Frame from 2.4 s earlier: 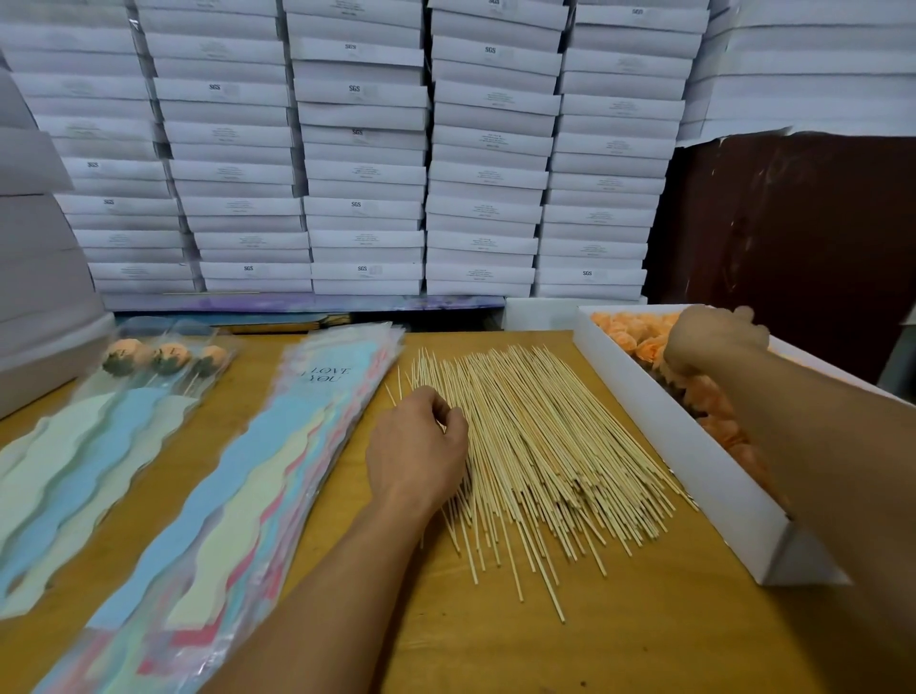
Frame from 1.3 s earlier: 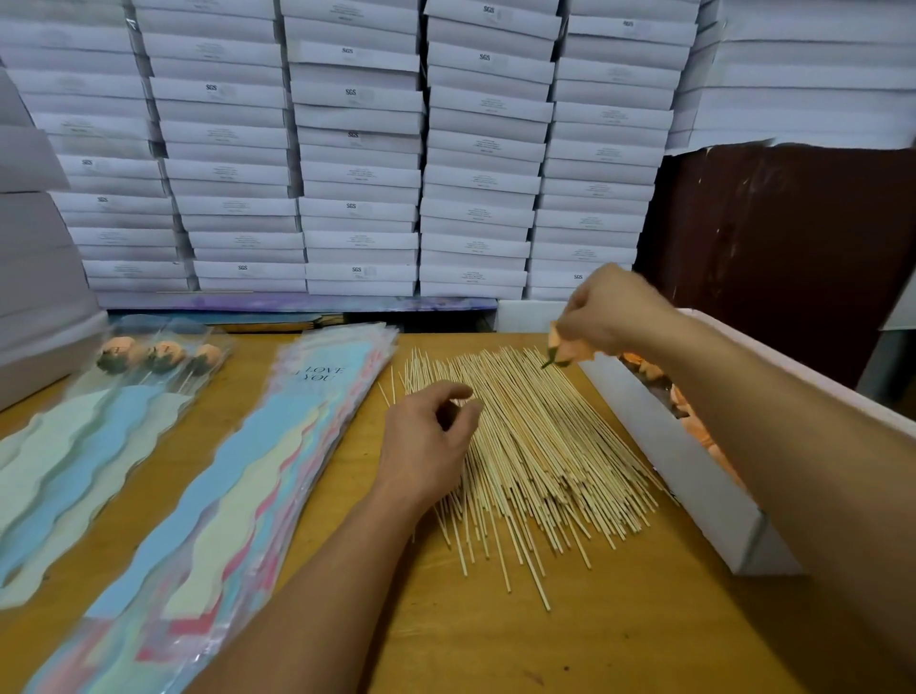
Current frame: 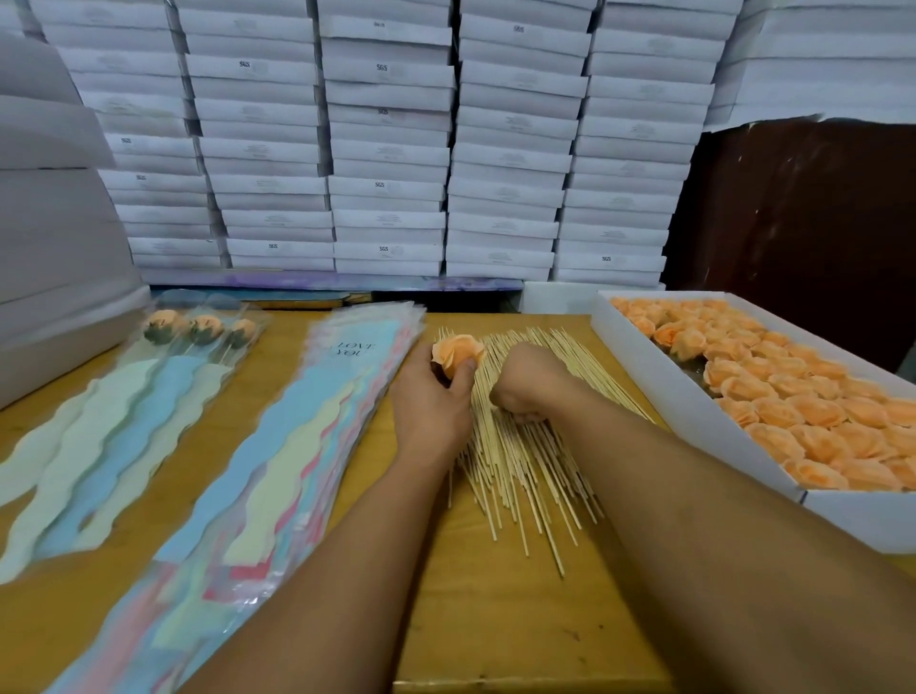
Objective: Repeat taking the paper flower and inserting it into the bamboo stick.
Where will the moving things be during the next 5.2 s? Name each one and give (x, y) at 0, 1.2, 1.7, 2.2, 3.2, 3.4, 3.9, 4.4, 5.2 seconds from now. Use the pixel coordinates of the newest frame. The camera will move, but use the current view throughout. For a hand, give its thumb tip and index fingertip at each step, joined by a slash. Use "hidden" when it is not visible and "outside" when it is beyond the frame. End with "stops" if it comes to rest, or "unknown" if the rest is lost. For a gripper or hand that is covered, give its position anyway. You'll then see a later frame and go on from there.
orange paper rose: (457, 352) (432, 341) (422, 328) (428, 327) (432, 329) (432, 329) (433, 329) (436, 329) (439, 336)
thin bamboo stick: hidden (548, 479) (576, 527) (545, 516) (544, 518) (543, 519) (543, 520) (546, 520) (552, 528)
left hand: (472, 352)/(457, 350) (433, 338)/(450, 351) (416, 326)/(448, 334) (421, 328)/(458, 335) (425, 329)/(459, 336) (426, 329)/(459, 335) (426, 329)/(459, 335) (429, 329)/(456, 335) (441, 336)/(455, 342)
right hand: (517, 401)/(515, 402) (517, 406)/(477, 376) (500, 401)/(462, 406) (464, 392)/(434, 417) (468, 392)/(438, 415) (465, 391)/(437, 415) (464, 393)/(436, 415) (468, 393)/(437, 413) (471, 401)/(447, 421)

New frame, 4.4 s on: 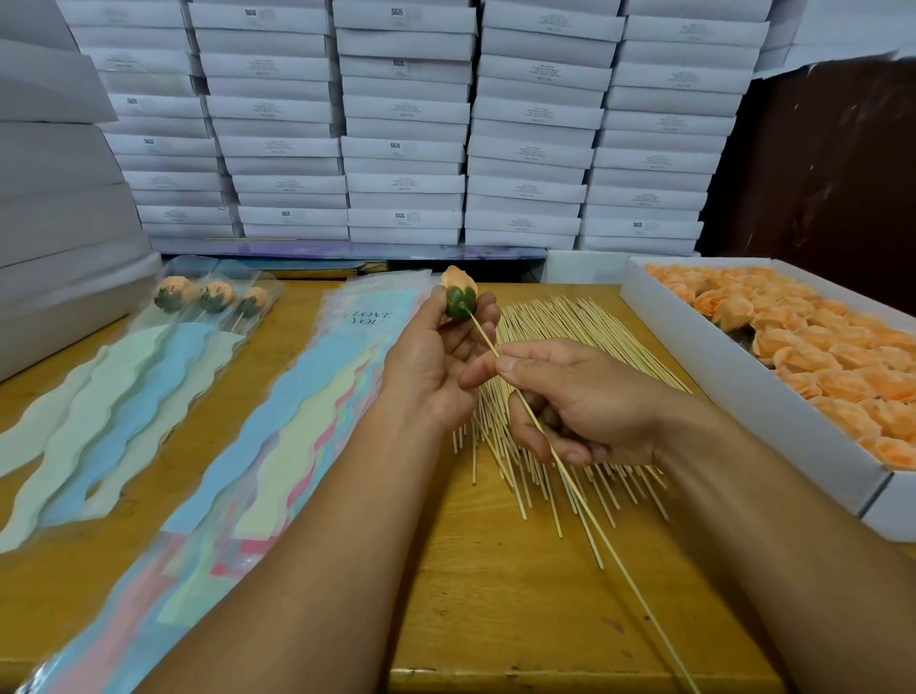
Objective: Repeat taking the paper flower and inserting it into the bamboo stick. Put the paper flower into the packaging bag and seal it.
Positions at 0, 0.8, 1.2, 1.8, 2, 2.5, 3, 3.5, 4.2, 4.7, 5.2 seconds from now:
orange paper rose: (458, 291) (461, 297) (465, 307) (485, 307) (515, 281) (518, 307) (514, 307) (515, 305) (549, 296) (520, 293) (512, 291)
thin bamboo stick: (582, 498) (588, 506) (592, 512) (624, 501) (612, 486) (602, 496) (604, 495) (605, 497) (534, 493) (581, 492) (561, 496)
clear packaging bag with blue insert: (275, 411) (275, 411) (275, 411) (275, 411) (275, 411) (275, 411) (327, 374) (330, 391) (527, 344) (560, 503) (505, 511)
left hand: (450, 290)/(480, 297) (463, 298)/(479, 305) (465, 308)/(470, 312) (448, 300)/(479, 322) (470, 328)/(455, 328) (387, 331)/(394, 328) (359, 339)/(349, 329) (353, 343)/(349, 344) (516, 400)/(510, 387) (479, 288)/(457, 331) (476, 356)/(490, 373)
right hand: (495, 358)/(461, 380) (498, 368)/(472, 389) (499, 373)/(478, 396) (509, 359)/(484, 376) (525, 336)/(505, 357) (534, 354)/(507, 367) (533, 354)/(507, 369) (531, 356)/(507, 369) (537, 351)/(527, 362) (533, 355)/(524, 373) (525, 366)/(507, 389)

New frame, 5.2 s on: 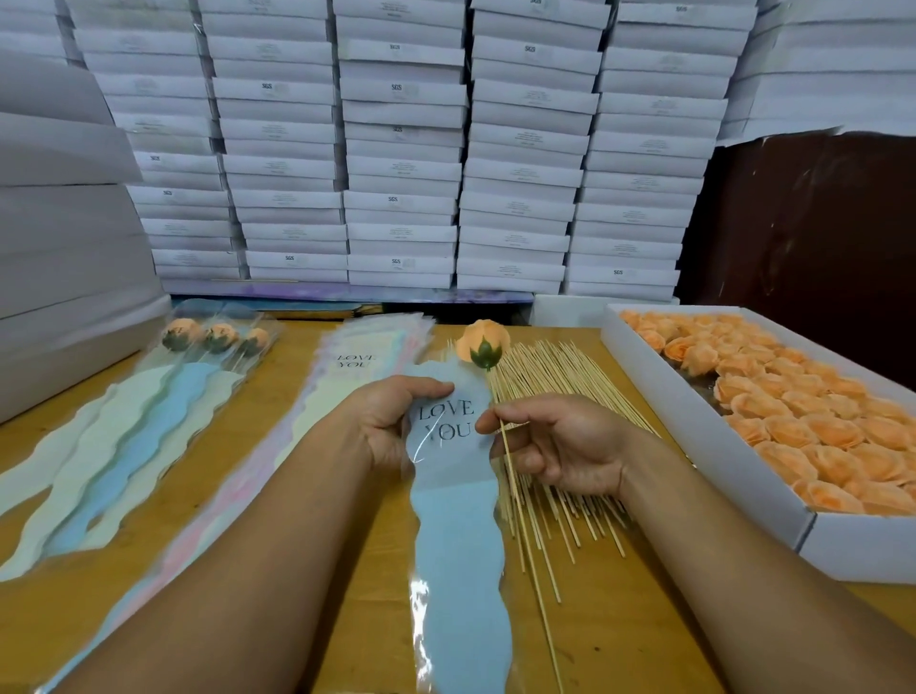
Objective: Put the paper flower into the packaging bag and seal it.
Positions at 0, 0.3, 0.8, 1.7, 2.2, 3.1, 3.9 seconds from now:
orange paper rose: (484, 343) (507, 342) (534, 295) (551, 273) (509, 277) (481, 300) (492, 330)
thin bamboo stick: (525, 532) (540, 528) (519, 404) (500, 362) (478, 386) (465, 437) (466, 467)
clear packaging bag with blue insert: (459, 544) (414, 555) (362, 539) (357, 528) (355, 544) (344, 544) (352, 544)
left hand: (455, 399)/(468, 415) (456, 428)/(463, 438) (453, 449)/(465, 443) (450, 465)/(469, 460) (450, 453)/(473, 454) (438, 424)/(455, 424) (455, 426)/(473, 425)
right hand: (495, 411)/(479, 432) (511, 405)/(498, 421) (524, 314)/(518, 323) (532, 293)/(525, 298) (492, 307)/(488, 317) (455, 364)/(450, 347) (508, 310)/(474, 347)

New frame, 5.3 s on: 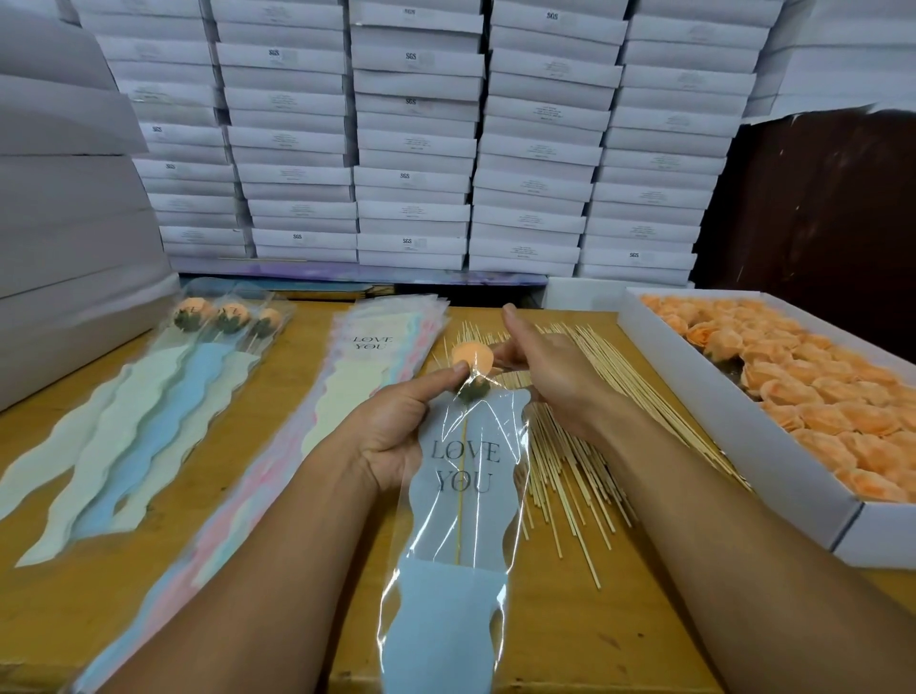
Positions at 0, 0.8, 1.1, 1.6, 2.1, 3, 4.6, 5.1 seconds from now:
orange paper rose: (472, 365) (477, 407) (480, 393) (461, 353) (401, 311) (483, 296) (262, 269) (241, 282)
thin bamboo stick: (459, 522) (450, 535) (447, 491) (467, 420) (408, 363) hidden hidden hidden
clear packaging bag with blue insert: (451, 572) (439, 575) (433, 550) (496, 515) (462, 496) (464, 423) (175, 382) (172, 381)
left hand: (475, 377)/(504, 385) (486, 372)/(513, 374) (490, 361)/(503, 372) (446, 330)/(461, 326) (378, 301)/(390, 294) (463, 313)/(460, 355) (196, 395)/(179, 379) unknown
right hand: (501, 305)/(484, 362) (502, 309)/(466, 332) (486, 337)/(481, 328) (476, 358)/(475, 383) (459, 481)/(467, 504) (448, 401)/(454, 424) (475, 375)/(473, 394) (477, 379)/(473, 394)

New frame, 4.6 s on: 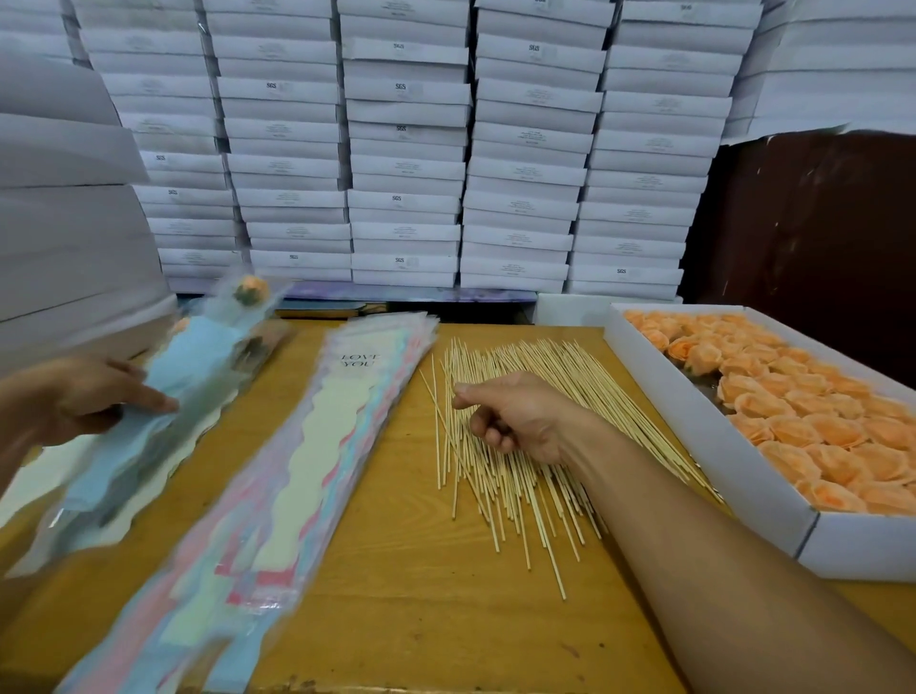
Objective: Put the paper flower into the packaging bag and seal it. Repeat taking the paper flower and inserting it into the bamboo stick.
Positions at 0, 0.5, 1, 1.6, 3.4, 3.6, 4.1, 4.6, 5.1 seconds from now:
orange paper rose: (250, 291) (228, 304) (204, 319) stops
orange paper rose: hidden hidden hidden hidden hidden hidden (635, 315) (510, 382) (488, 373)
right hand: (454, 390)/(453, 409) (456, 395)/(453, 409) (463, 387)/(459, 398) (512, 384)/(492, 381) unknown

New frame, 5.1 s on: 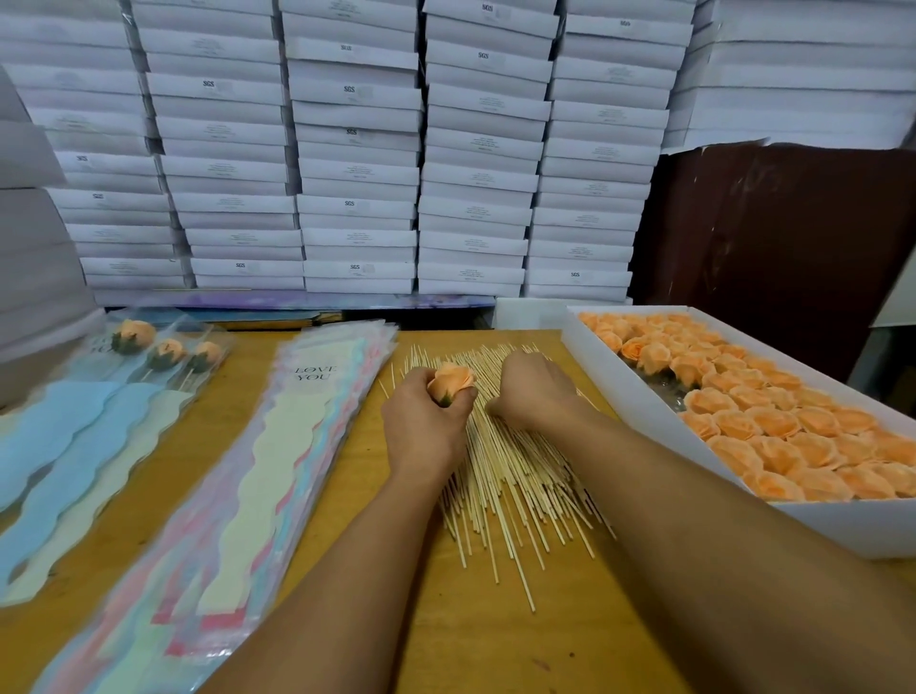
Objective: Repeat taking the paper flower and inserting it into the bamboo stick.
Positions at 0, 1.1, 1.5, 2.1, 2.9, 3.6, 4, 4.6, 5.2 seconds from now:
orange paper rose: (449, 382) (449, 383) (449, 381) (438, 378) (421, 372) (429, 371) stops
thin bamboo stick: hidden (521, 444) (519, 467) (513, 501) (543, 542) (546, 555) stops
left hand: (472, 383)/(448, 382) (470, 380)/(448, 382) (470, 380)/(449, 383) (460, 372)/(446, 383) (418, 361)/(448, 378) (426, 359)/(456, 377) stops
right hand: (495, 400)/(512, 395) (501, 406)/(499, 410) (501, 404)/(495, 413) (501, 384)/(477, 393) (468, 413)/(452, 443) (459, 422)/(441, 452) stops

